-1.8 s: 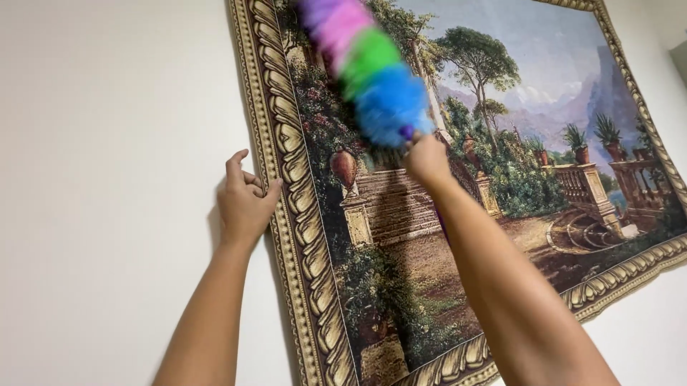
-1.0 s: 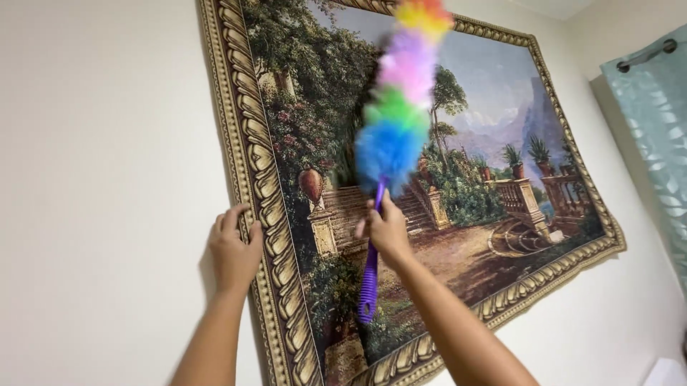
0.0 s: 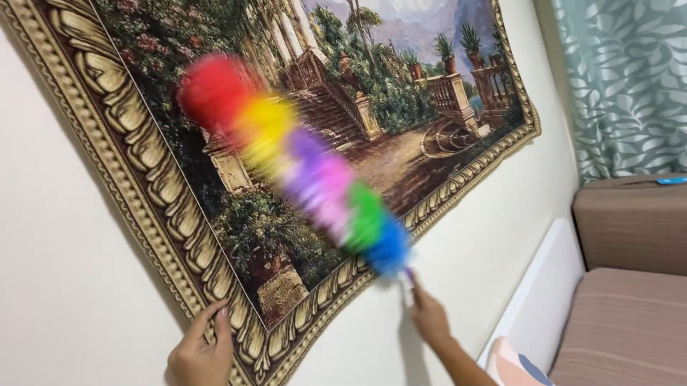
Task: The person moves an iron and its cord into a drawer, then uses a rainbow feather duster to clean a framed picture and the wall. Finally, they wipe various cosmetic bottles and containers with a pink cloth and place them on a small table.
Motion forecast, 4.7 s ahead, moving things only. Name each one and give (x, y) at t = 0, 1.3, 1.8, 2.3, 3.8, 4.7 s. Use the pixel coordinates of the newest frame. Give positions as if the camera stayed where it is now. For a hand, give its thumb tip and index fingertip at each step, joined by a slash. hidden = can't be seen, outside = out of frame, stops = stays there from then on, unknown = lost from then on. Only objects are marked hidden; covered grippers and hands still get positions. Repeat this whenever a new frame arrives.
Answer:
rainbow feather duster: (349, 211) (283, 227) (239, 175) outside outside hidden
left hand: (225, 318)/(225, 306) (212, 322)/(167, 320) (227, 375)/(226, 376) outside outside outside
right hand: (415, 301)/(412, 269) (375, 324)/(356, 294) (290, 325)/(279, 288) (41, 284)/(26, 245) outside outside

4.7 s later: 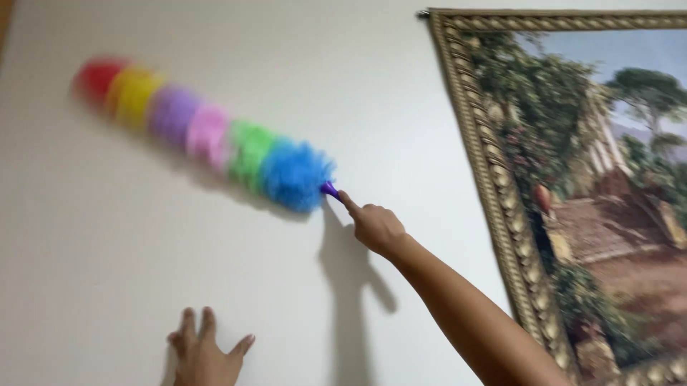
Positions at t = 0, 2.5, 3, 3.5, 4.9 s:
rainbow feather duster: (247, 153) (655, 307) outside outside hidden
right hand: (360, 215)/(343, 187) outside outside outside unknown

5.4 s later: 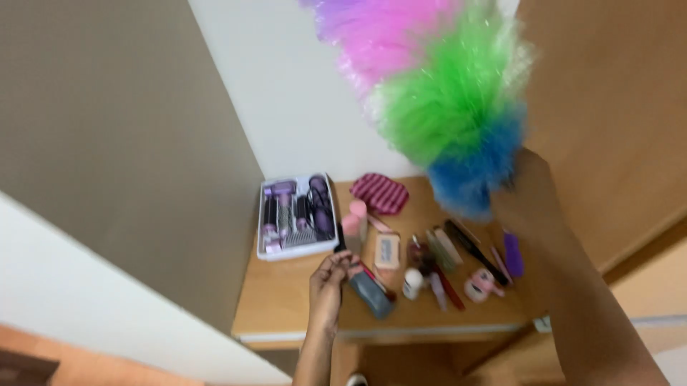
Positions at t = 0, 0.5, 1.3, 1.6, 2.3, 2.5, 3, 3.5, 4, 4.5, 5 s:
rainbow feather duster: (445, 91) (380, 108) (375, 160) (372, 181) stops
pink striped cloth: (379, 193) (379, 193) (379, 193) (423, 191) (460, 212) (416, 289) outside outside outside outside outside
pink roll-on deodorant bottle: (480, 285) (480, 285) (480, 285) (480, 285) (480, 285) (480, 285) (480, 285) (480, 285) (480, 285) (472, 306) (469, 345)
white tray of purple hair styling tools: (297, 216) (308, 221) (325, 214) (325, 215) (321, 225) (321, 225) (321, 225) (321, 225) (321, 225) (321, 225) hidden
left hand: (339, 261)/(347, 252) (327, 263)/(326, 258) (323, 258)/(321, 257) (325, 257)/(324, 253) (344, 281)/(352, 276) (396, 303)/(403, 309) outside outside outside (471, 335)/(454, 298) (469, 363)/(477, 354)
right hand: (477, 168)/(478, 172) (419, 149)/(421, 144) (402, 179)/(407, 164) (402, 193)/(411, 191) (451, 239)/(457, 231) (441, 294)/(442, 283) outside outside outside outside outside

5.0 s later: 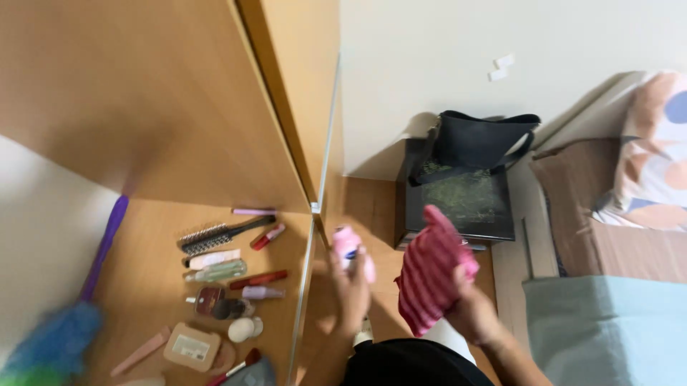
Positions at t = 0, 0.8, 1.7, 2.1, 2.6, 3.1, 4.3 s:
pink striped cloth: (433, 270) (596, 319) outside (556, 322) (477, 307) (520, 343) (497, 213)
pink roll-on deodorant bottle: (351, 253) hidden hidden outside (457, 269) (501, 281) hidden
left hand: (355, 250)/(345, 238) (520, 306)/(533, 302) (532, 329)/(559, 320) (552, 363)/(518, 294) (443, 253)/(445, 247) (466, 240)/(479, 261) (419, 384)/(422, 385)
right hand: (457, 265)/(430, 253) (575, 326)/(589, 294) outside/(573, 362) (561, 320)/(557, 302) (488, 319)/(488, 303) (502, 326)/(520, 293) (492, 224)/(493, 207)

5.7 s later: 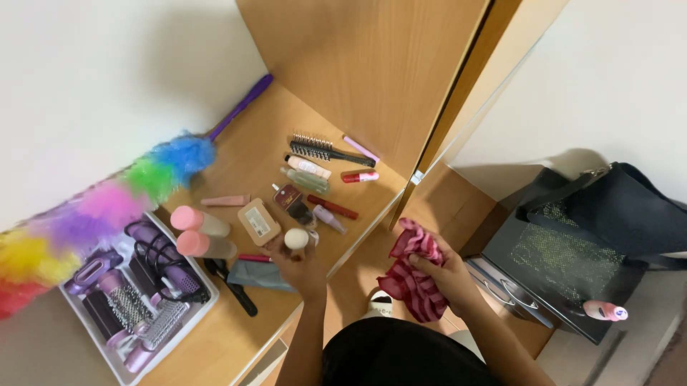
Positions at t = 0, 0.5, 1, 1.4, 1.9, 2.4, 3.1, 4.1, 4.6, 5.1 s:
pink striped cloth: (415, 271) (466, 284) (586, 287) (568, 266) (538, 286) (479, 247) (448, 244) (496, 268) (465, 305) (464, 285)
white roll-on deodorant bottle: (296, 240) (370, 258) (491, 288) (660, 330) (623, 265) (505, 222) (528, 190) (593, 229) (516, 213) (491, 219)
left hand: (310, 238)/(282, 234) (472, 288)/(474, 280) (586, 298)/(569, 301) (597, 296)/(574, 298) (544, 240)/(535, 235) (429, 195)/(454, 181) (412, 183)/(449, 163) (490, 224)/(490, 240) (477, 237)/(474, 221) (457, 244)/(463, 229)
right hand: (410, 260)/(410, 237) (465, 265)/(453, 260) (611, 279)/(593, 275) (595, 265)/(575, 260) (553, 281)/(532, 254) (468, 241)/(491, 225) (431, 239)/(482, 191) (505, 263)/(489, 255) (478, 290)/(468, 287) (478, 272)/(470, 271)

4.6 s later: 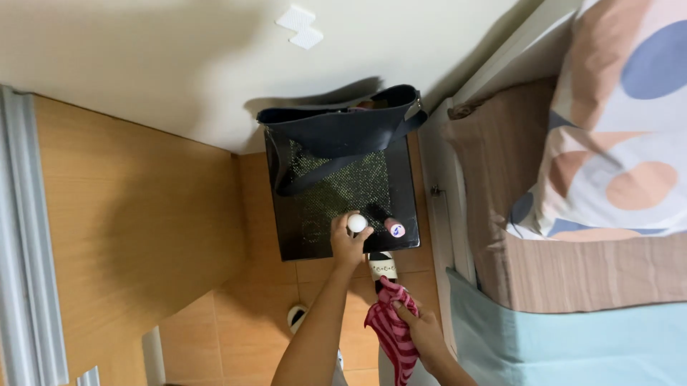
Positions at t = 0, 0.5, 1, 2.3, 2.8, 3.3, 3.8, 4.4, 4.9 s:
pink striped cloth: (393, 327) (385, 296) (391, 321) outside outside outside outside outside outside
white roll-on deodorant bottle: (356, 224) (353, 223) (467, 295) (467, 295) (467, 295) (467, 295) (467, 295) (467, 295) hidden
left hand: (369, 226)/(356, 211) (365, 233)/(359, 215) (354, 266)/(324, 247) outside outside outside outside outside outside
right hand: (395, 301)/(388, 297) (388, 272)/(384, 270) (395, 287)/(390, 277) (285, 366)/(274, 361) outside outside outside outside outside

